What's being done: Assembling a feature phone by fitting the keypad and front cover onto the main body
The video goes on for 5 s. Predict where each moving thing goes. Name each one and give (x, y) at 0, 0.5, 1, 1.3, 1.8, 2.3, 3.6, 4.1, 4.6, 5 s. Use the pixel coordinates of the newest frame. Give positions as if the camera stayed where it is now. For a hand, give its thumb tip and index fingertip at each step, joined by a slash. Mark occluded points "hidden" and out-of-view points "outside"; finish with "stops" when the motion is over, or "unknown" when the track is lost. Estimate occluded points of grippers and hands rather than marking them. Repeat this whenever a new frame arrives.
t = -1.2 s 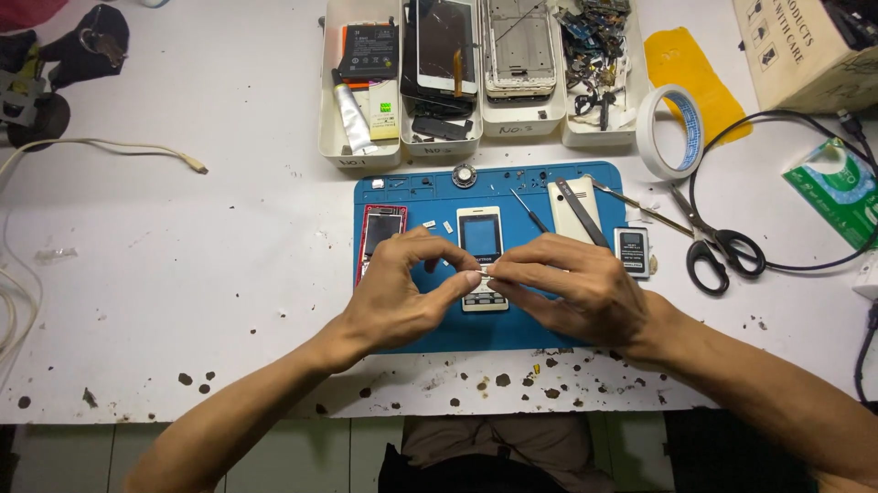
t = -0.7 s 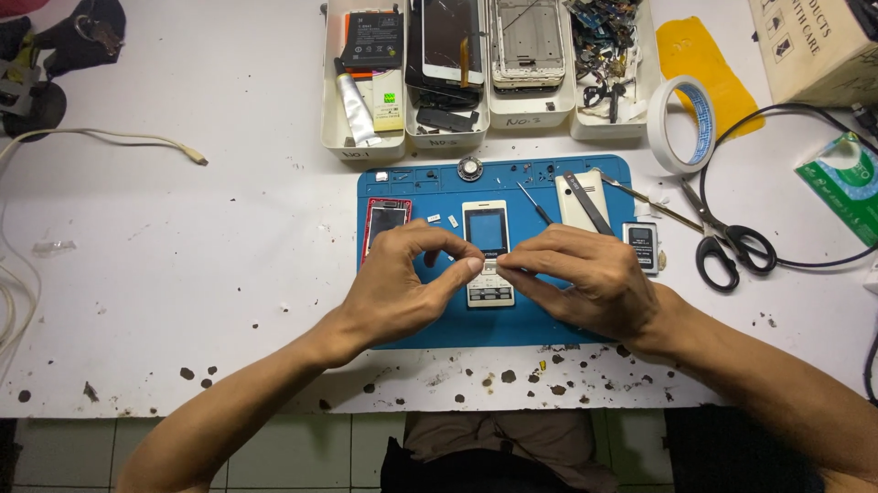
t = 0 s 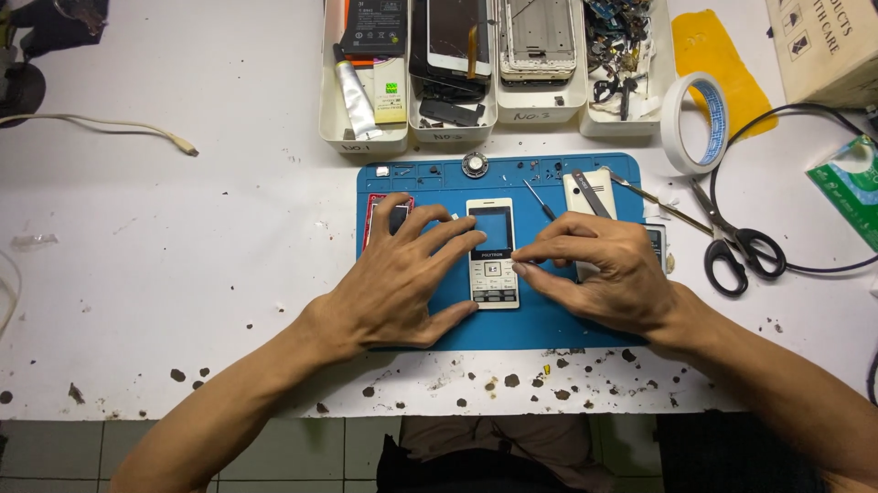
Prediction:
small white keypad key: (514, 262) (517, 257) (489, 290) (486, 290) (485, 290) (484, 291) hidden hidden hidden hidden
left hand: (474, 307)/(483, 238) (480, 304)/(484, 242) (474, 306)/(475, 280) (474, 307)/(471, 286) (477, 302)/(476, 285) (477, 302)/(477, 286) (478, 304)/(483, 297) (476, 308)/(475, 297) (477, 312)/(482, 293) (473, 315)/(480, 290)
right hand: (522, 260)/(514, 259) (527, 262)/(518, 259) (497, 288)/(491, 289) (493, 288)/(491, 289) (487, 288)/(492, 291) (484, 290)/(494, 295) (496, 313)/(494, 298) (498, 311)/(491, 296) (510, 298)/(501, 267) (510, 302)/(505, 261)

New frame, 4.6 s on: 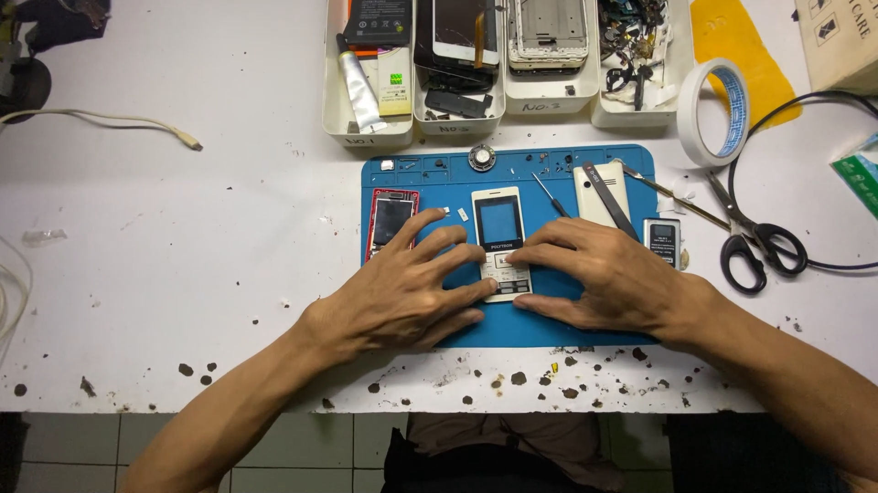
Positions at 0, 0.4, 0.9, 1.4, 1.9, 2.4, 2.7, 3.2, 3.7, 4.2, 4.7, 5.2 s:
left hand: (484, 310)/(490, 290) (480, 313)/(487, 287) (473, 267)/(483, 248) (491, 281)/(476, 211) (490, 279)/(489, 231) (484, 281)/(490, 234) (490, 282)/(491, 232) (490, 277)/(492, 234) (490, 276)/(479, 231) (486, 275)/(484, 234) stops
right hand: (518, 295)/(509, 263) (518, 299)/(514, 258) (520, 315)/(514, 178) (516, 311)/(538, 177) (516, 293)/(519, 184) (518, 284)/(508, 213) (509, 282)/(499, 249) (503, 285)/(503, 259) (512, 278)/(515, 261) (521, 276)/(517, 262) (517, 275)/(515, 261) (516, 273)/(524, 261)

